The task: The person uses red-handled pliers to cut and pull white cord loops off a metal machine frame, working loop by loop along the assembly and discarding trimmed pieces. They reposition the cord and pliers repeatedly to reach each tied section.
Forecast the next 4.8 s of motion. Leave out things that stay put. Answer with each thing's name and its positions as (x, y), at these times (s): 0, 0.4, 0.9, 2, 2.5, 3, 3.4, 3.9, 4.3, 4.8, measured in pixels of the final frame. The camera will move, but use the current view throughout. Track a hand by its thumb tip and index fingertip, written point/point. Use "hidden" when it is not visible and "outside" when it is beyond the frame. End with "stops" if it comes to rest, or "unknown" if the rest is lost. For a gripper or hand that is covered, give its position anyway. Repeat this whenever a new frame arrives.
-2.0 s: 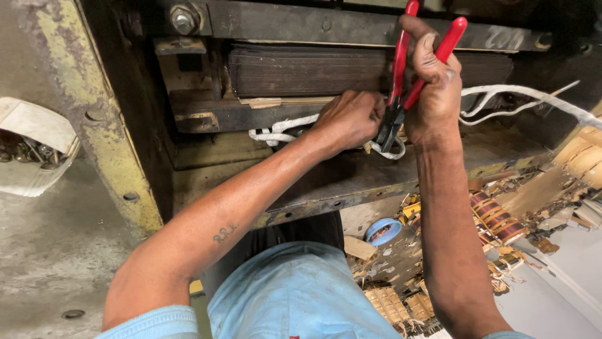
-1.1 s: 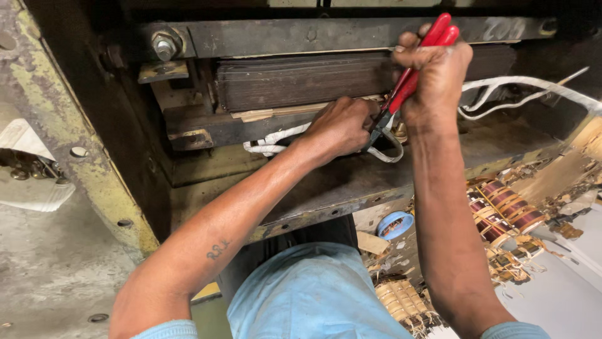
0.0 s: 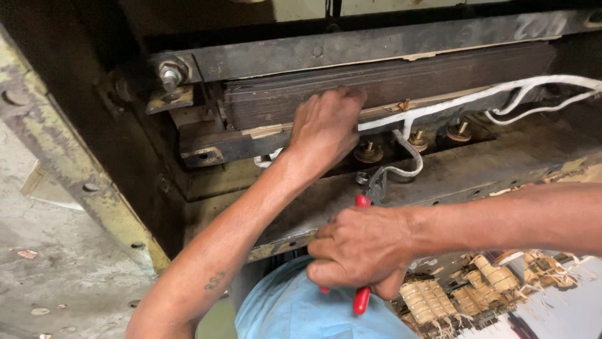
red-handled pliers: (359, 235) (378, 236) (400, 238) (397, 188) (398, 207) (395, 205) (400, 202) (393, 191) (399, 189) (399, 180)
white cord loop with metal end: (406, 173) (400, 178) (394, 185) (363, 196) (351, 197) (344, 191) (345, 194) (343, 179) (352, 173) (354, 184)
left hand: (343, 123)/(356, 104) (345, 133)/(360, 106) (346, 197)/(330, 183) (304, 181)/(304, 176) (299, 181)/(299, 171) (291, 188)/(276, 188) (299, 185)/(283, 192) (297, 188)/(296, 181) (308, 188)/(316, 165) (319, 184)/(322, 175)
right hand: (383, 277)/(338, 266) (368, 277)/(349, 251) (386, 272)/(403, 260) (386, 204)/(376, 178) (377, 229)/(360, 203) (354, 245)/(328, 193) (361, 239)/(331, 193) (332, 229)/(328, 170) (336, 217)/(348, 173) (341, 204)/(350, 168)

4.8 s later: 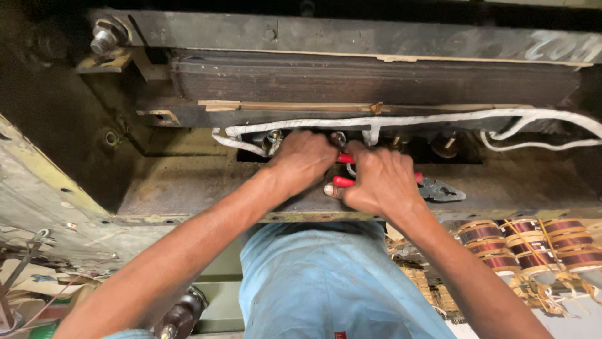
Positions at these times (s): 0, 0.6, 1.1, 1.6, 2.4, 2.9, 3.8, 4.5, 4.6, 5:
red-handled pliers: (400, 181) (507, 124) (499, 131) (420, 123) (488, 119) (493, 108) (452, 152) (502, 165) (497, 158) (488, 167)
white cord loop with metal end: (354, 171) (372, 173) (383, 177) (391, 176) (392, 178) (391, 179) (387, 177) (364, 166) (362, 165) (359, 163)
left hand: (320, 162)/(326, 154) (321, 160)/(337, 139) (330, 154)/(339, 147) (341, 152)/(338, 151) (342, 153)/(341, 154) (345, 153)/(339, 156) (332, 158)/(347, 144) (339, 148)/(364, 133) (335, 147)/(362, 132) (322, 143)/(352, 124)
right hand: (333, 189)/(354, 155) (589, 135)/(581, 97) (498, 149)/(536, 112) (410, 134)/(436, 116) (434, 124)/(468, 103) (442, 117)/(470, 108) (426, 163)/(449, 134) (545, 147)/(534, 138) (531, 154)/(559, 144) (477, 188)/(519, 147)

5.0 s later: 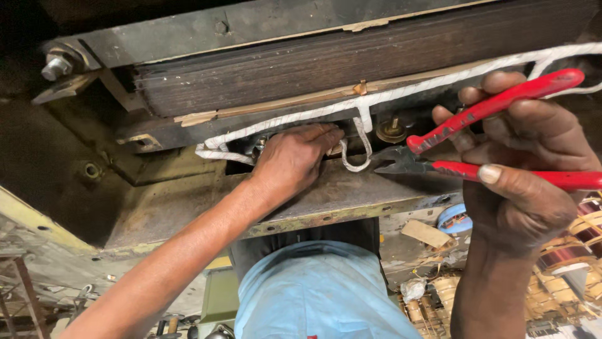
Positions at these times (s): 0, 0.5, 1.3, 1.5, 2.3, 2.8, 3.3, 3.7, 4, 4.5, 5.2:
red-handled pliers: (484, 143) (449, 148) (351, 70) (385, 66) (392, 88) (453, 82) (449, 82) (445, 89) (458, 69) (380, 107) (390, 113)
white cord loop with metal end: (357, 169) (360, 167) (360, 143) (366, 153) (371, 176) (397, 186) (401, 183) (403, 185) (401, 184) (408, 197) (404, 194)
left hand: (314, 155)/(340, 131) (325, 140)/(321, 134) (339, 121)/(354, 123) (347, 126)/(359, 126) (351, 149)/(357, 142) (359, 158)/(366, 139) (353, 163)/(369, 136) (343, 170)/(364, 141) (340, 170)/(369, 134) (355, 167)/(367, 152) (351, 168)/(367, 154)
right hand: (480, 170)/(512, 114) (431, 164)/(474, 100) (331, 26)/(329, 14) (373, 51)/(361, 19) (382, 87)/(360, 44) (479, 68)/(482, 50) (429, 107)/(443, 75) (408, 97)/(424, 77) (414, 87)/(425, 73) (389, 112)/(399, 86) (375, 122)/(386, 102)

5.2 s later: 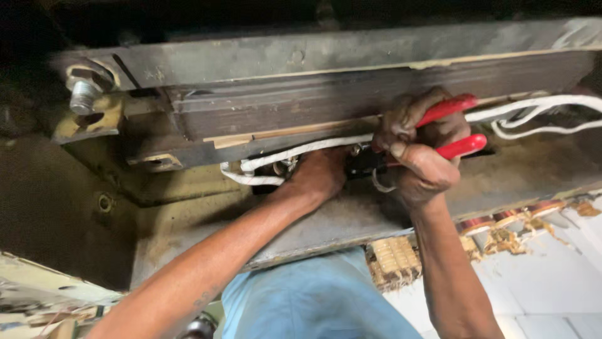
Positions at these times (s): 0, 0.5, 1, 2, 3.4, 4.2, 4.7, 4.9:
red-handled pliers: (419, 139) (494, 134) (435, 140) (521, 167) (491, 187) (399, 86) (402, 85) (394, 82)
white cord loop with metal end: (385, 189) (392, 184) (393, 180) (386, 179) (377, 174) (377, 160) stops
left hand: (336, 161)/(351, 147) (349, 140)/(358, 122) (338, 156)/(361, 131) (332, 160)/(350, 129) (327, 154)/(347, 117) (333, 148)/(344, 122) (331, 146)/(355, 116) (328, 148)/(349, 122)
right hand: (404, 147)/(415, 127) (468, 152)/(493, 123) (432, 147)/(454, 128) (521, 174)/(572, 95) (453, 192)/(487, 163) (377, 74)/(381, 44) (386, 72)/(380, 46) (375, 67)/(370, 49)

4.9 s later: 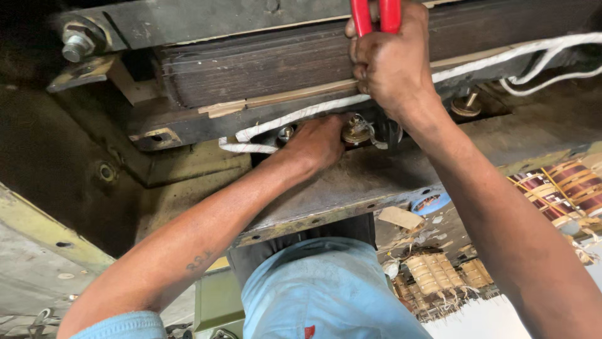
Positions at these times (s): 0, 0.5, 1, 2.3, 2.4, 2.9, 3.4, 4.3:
red-handled pliers: (384, 61) (373, 63) (384, 69) (370, 64) (317, 81) (430, 61) (464, 78) (477, 89)
white cord loop with metal end: (384, 146) (379, 141) (385, 131) (378, 135) (380, 137) (386, 142) (405, 160) (405, 169)
left hand: (334, 145)/(353, 118) (334, 141)/(351, 114) (326, 138)/(351, 105) (325, 136)/(333, 123) (331, 138)/(338, 124) (326, 143)/(329, 128) (338, 151)/(358, 127) (351, 149)/(357, 150)
right hand: (363, 51)/(355, 34) (341, 47)/(352, 31) (372, 19)/(382, 27) (338, 82)/(331, 39) (318, 103)/(303, 60) (404, 69)/(395, 3) (466, 83)/(467, 45) (459, 98)/(472, 84)

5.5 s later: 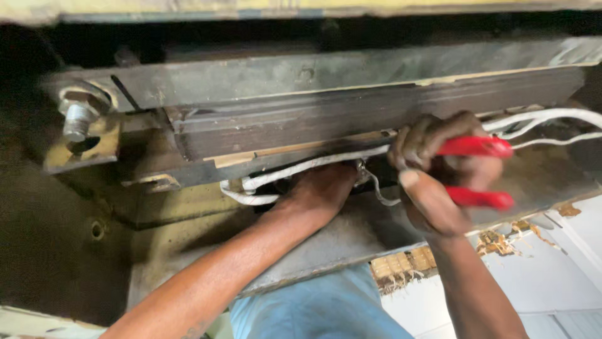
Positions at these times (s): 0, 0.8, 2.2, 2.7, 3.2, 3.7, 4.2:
red-handled pliers: (440, 169) (466, 200) (460, 160) (435, 160) (481, 176) (424, 162) (461, 171)
white cord loop with metal end: (389, 202) (394, 203) (400, 189) (392, 194) (397, 192) (389, 185) (391, 186)
left hand: (349, 177)/(351, 168) (342, 186)/(350, 165) (354, 156)/(357, 137) (346, 163)/(349, 151) (354, 150)/(354, 136) (347, 161)/(351, 156) (346, 147)/(345, 134)
right hand: (414, 173)/(442, 153) (423, 202)/(443, 187) (425, 169)/(447, 150) (433, 168)/(459, 149) (433, 167)/(454, 155) (402, 164)/(429, 147) (430, 171)/(460, 155)

